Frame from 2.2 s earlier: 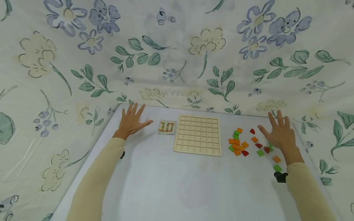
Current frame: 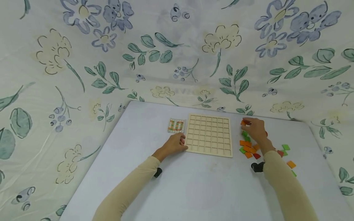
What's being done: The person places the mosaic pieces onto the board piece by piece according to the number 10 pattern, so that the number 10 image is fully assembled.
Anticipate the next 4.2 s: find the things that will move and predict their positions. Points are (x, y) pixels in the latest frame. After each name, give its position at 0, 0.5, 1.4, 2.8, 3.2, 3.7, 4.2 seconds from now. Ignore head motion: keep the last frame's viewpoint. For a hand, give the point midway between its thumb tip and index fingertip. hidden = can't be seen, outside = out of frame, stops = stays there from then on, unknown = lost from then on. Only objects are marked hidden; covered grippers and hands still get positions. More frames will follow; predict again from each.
orange square tile: (243, 123) (218, 121) (215, 124) stops
right hand: (232, 122) (207, 121) (205, 123) (246, 122) (254, 131) stops

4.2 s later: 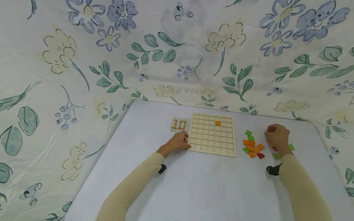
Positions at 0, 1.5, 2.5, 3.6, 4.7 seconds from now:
red quarter-circle tile: (269, 130) (235, 122) (223, 123) stops
right hand: (256, 130) (225, 119) (214, 120) (221, 119) (237, 130)

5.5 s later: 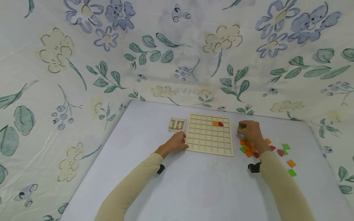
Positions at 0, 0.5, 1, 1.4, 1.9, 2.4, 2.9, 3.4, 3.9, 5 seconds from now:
green square tile: (241, 128) (223, 128) stops
orange square tile: (268, 141) (268, 141) (268, 141) (268, 141) (268, 141) (268, 141) (268, 141) (268, 141) (267, 142) (228, 133)
right hand: (228, 127) (211, 127) (210, 127) (209, 126) (210, 127) (214, 127) (244, 129) (256, 137) (255, 140) (216, 130)

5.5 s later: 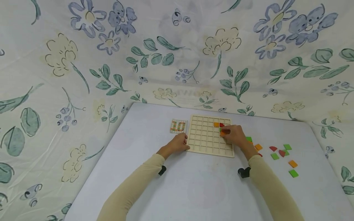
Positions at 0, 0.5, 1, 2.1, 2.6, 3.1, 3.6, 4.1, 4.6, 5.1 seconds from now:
green square tile: (249, 139) (249, 139) (249, 139) (249, 139) (249, 139) (248, 138) (248, 138) (248, 136) (249, 136) (236, 132)
right hand: (212, 132) (212, 132) (213, 134) (237, 135) (238, 140) (239, 137) (236, 138) (236, 137) (235, 137) (223, 133)

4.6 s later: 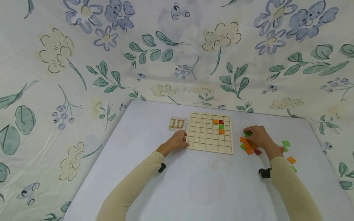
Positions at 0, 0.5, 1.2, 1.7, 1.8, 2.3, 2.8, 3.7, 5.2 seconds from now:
green square tile: (248, 133) (235, 130) (222, 135) stops
right hand: (235, 134) (223, 130) (210, 135) (210, 135) (210, 136) (221, 135) (253, 138) (259, 144) (257, 143)

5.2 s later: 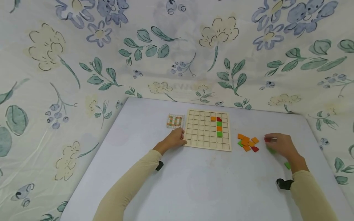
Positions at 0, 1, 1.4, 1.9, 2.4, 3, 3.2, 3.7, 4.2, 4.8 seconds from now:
red quarter-circle tile: (268, 139) (223, 136) (221, 137) stops
right hand: (254, 140) (212, 135) (208, 138) (208, 138) (207, 139) (214, 138) (226, 135) (245, 137) stops

